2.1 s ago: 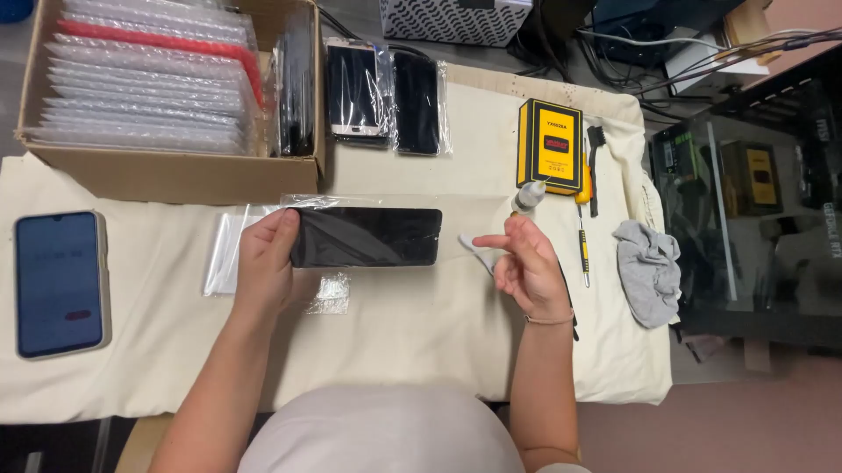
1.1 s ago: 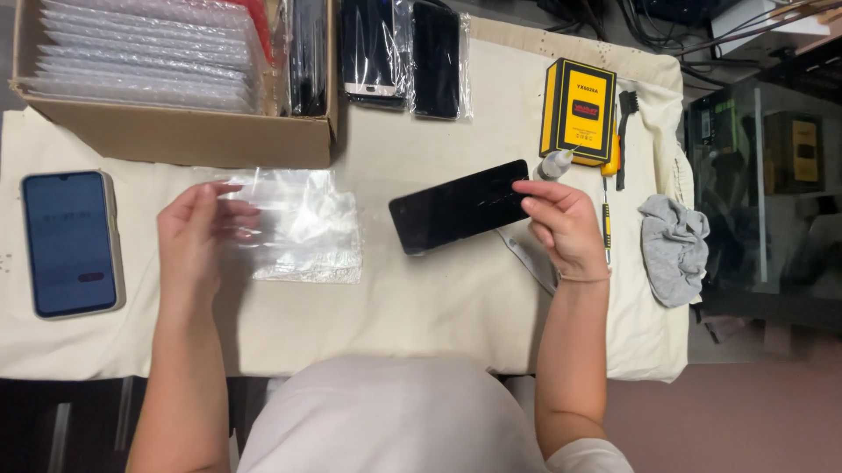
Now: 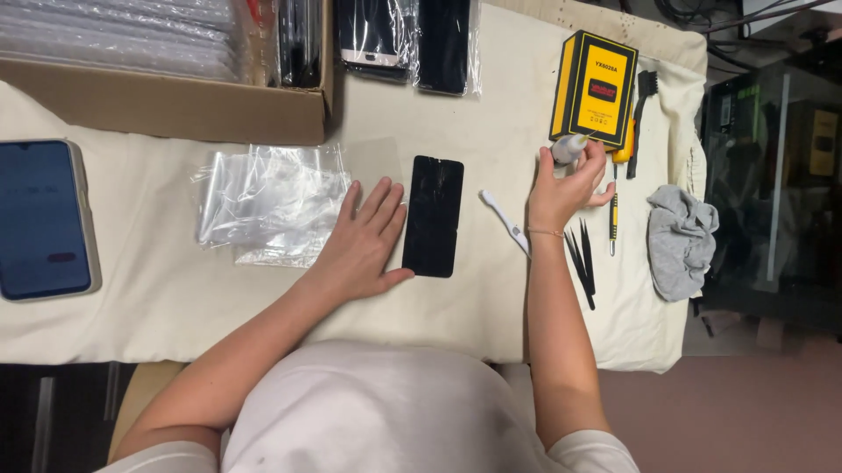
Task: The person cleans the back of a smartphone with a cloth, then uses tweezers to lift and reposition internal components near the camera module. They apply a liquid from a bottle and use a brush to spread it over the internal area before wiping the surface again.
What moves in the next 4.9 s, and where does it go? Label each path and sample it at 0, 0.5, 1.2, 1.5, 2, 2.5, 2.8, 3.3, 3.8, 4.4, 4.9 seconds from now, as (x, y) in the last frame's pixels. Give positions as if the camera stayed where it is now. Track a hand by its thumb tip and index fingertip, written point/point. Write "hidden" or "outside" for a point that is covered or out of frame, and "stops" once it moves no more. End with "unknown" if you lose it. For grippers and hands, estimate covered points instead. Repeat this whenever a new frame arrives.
needle-tip squeeze bottle: (567, 151) (490, 167) (485, 167) (488, 169) (506, 175) (531, 168) (545, 161) (535, 163) stops
grey cloth: (680, 242) (680, 242) (680, 242) (680, 242) (680, 242) (680, 242) (680, 242) (680, 242) (680, 242) (682, 237) (542, 269)
left hand: (416, 273)/(404, 207) (421, 272)/(409, 210) (420, 273)/(414, 222) (420, 273)/(413, 221) (422, 272)/(411, 222) (423, 269)/(410, 217) (413, 245)/(395, 204) (410, 245)/(396, 208) (429, 270)/(408, 219) (427, 270)/(409, 218) (428, 273)/(420, 223)
right hand: (544, 152)/(582, 144) (496, 168)/(489, 153) (493, 161)/(481, 157) (492, 162)/(483, 159) (512, 169)/(503, 161) (516, 175)/(536, 150) (522, 165)/(563, 146) (506, 169)/(565, 134) (535, 249)/(543, 244) (663, 220)/(695, 211) (561, 264)/(553, 246)

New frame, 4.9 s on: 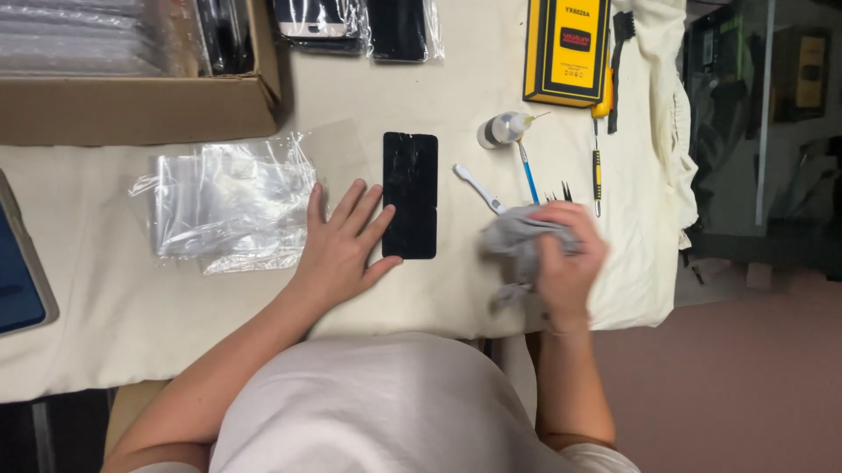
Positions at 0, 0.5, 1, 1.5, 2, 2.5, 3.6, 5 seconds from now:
black smartphone display panel: (410, 196) (410, 196) (410, 196) (410, 196) (410, 196) (410, 196) (410, 196) (401, 215)
grey cloth: (524, 243) (466, 201) (469, 198) (472, 198) (481, 204) (493, 200) (588, 227) (630, 234)
straight black tweezers: (567, 193) (567, 193) (567, 193) (567, 193) (567, 193) (567, 193) (567, 193) (568, 214)
left hand: (407, 260)/(393, 209) (403, 259)/(391, 209) (403, 259)/(390, 211) (405, 259)/(375, 198) (407, 263)/(372, 200) (406, 263)/(375, 199) (413, 246)/(403, 204) (383, 278)/(382, 207)
right hand: (542, 236)/(533, 219) (417, 170)/(413, 151) (401, 180)/(385, 158) (409, 175)/(385, 154) (419, 180)/(398, 152) (434, 170)/(414, 143) (610, 213)/(605, 191) (568, 225)/(573, 219)

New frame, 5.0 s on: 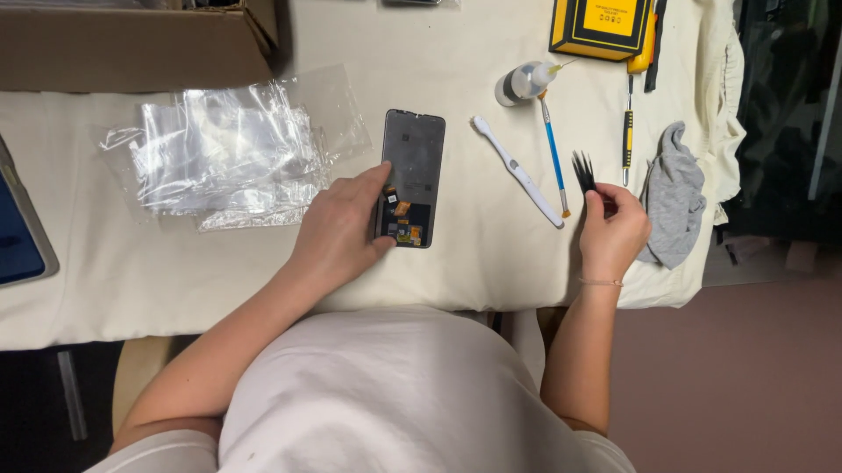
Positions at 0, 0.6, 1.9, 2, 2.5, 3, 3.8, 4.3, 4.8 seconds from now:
black smartphone display panel: (409, 179) (413, 173) (418, 164) stops
straight black tweezers: (591, 181) (577, 174) (361, 128) (344, 145) (317, 163) (319, 158) (330, 176) (340, 178) (353, 178)
curved black tweezers: (581, 179) (570, 177) (449, 160) (457, 151) (431, 173) stops
left hand: (386, 244)/(386, 168) (393, 227)/(395, 177) (346, 152)/(343, 151) (322, 174)/(328, 156) (314, 165)/(329, 148) (314, 161)/(328, 155) (322, 178)/(343, 179) (329, 181)/(347, 178) (344, 180)/(362, 180)
right hand: (590, 195)/(597, 188) (570, 185)/(586, 174) (452, 168)/(438, 153) (469, 165)/(449, 159) (438, 178)/(424, 165) (435, 186)/(422, 171) (430, 181)/(424, 179) (437, 181)/(430, 180) (437, 182)/(431, 179)

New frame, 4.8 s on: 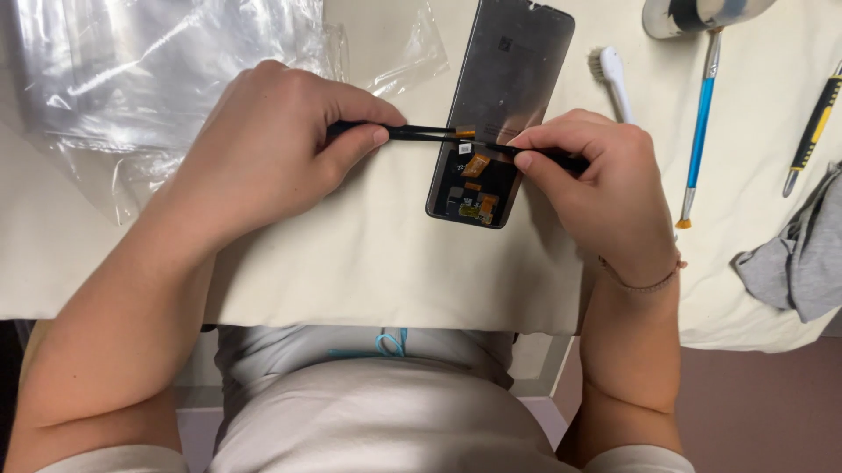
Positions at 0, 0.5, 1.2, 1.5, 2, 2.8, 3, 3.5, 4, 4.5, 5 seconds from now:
curved black tweezers: (529, 154) (544, 180) (519, 194) (510, 185) (513, 188) (507, 188) (506, 196) (519, 195) (534, 118) (505, 145) (506, 143)
right hand: (521, 155)/(512, 148) (552, 186)/(540, 187) (529, 202)/(519, 198) (518, 194)/(508, 188) (523, 199)/(515, 192) (515, 194)/(508, 193) (511, 202)/(505, 198) (518, 204)/(512, 190) (520, 123)/(507, 106) (493, 143)/(483, 138) (495, 141)/(487, 139)

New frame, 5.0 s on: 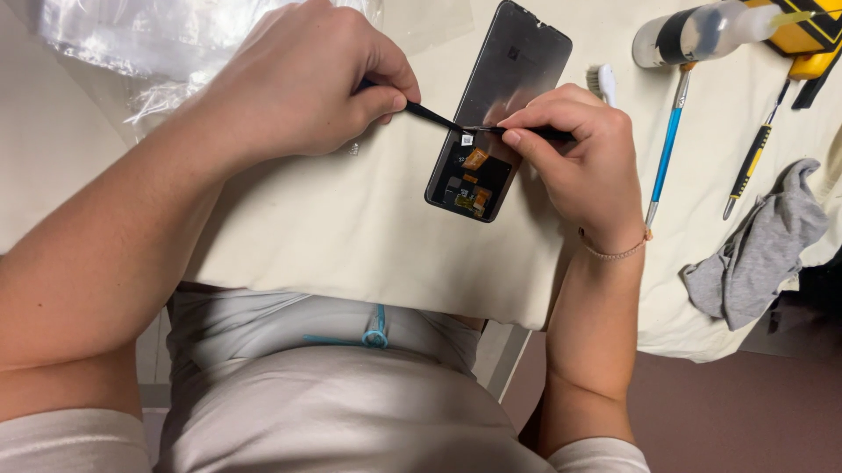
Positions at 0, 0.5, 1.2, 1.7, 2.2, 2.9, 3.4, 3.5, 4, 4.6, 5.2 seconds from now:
straight black tweezers: (413, 108) (411, 108) (412, 109) (413, 108) (411, 111) (411, 109) (393, 100) (406, 104) (406, 114) stops
curved black tweezers: (518, 131) (513, 132) (511, 128) (510, 129) (499, 134) stops
left hand: (389, 99)/(408, 106) (389, 99)/(408, 106) (389, 99)/(409, 106) (391, 98)/(411, 105) (388, 100)/(408, 107) (387, 102)/(410, 105) (366, 94)/(386, 97) (386, 98)/(404, 98) (383, 107)/(407, 110) (391, 105)/(410, 115) (388, 115)/(406, 121)
right hand: (508, 129)/(502, 126) (515, 129)/(508, 125) (506, 125)/(499, 119) (506, 125)/(500, 125) (510, 129)/(500, 132) (505, 130)/(507, 143) stops

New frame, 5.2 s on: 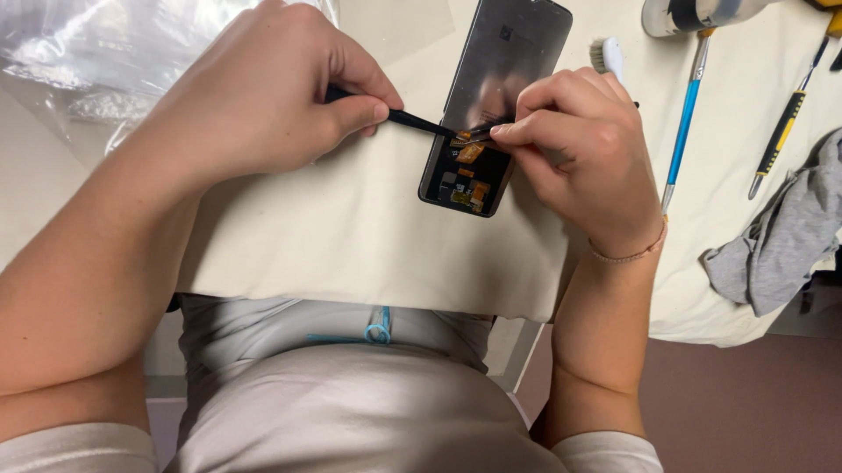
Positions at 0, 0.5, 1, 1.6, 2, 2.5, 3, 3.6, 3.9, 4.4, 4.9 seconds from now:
curved black tweezers: (492, 129) (491, 131) (504, 129) (484, 127) (477, 130) (475, 132) (474, 131) stops
left hand: (372, 111)/(393, 117) (366, 108)/(388, 116) (362, 106)/(384, 114) (367, 101)/(382, 124) (370, 101)/(384, 121) (372, 102)/(390, 118) (369, 102)/(388, 118) (368, 99)/(381, 123) (358, 99)/(380, 124) (357, 96)/(371, 131) (362, 93)/(374, 128)
right hand: (505, 126)/(503, 139) (504, 126)/(500, 140) (514, 129)/(514, 140) (506, 121)/(486, 124) (502, 129)/(482, 130) (504, 129)/(482, 131) (503, 127)/(480, 132) (502, 126)/(479, 134) (498, 125)/(478, 132) (500, 124)/(475, 131) (486, 126)/(474, 132)

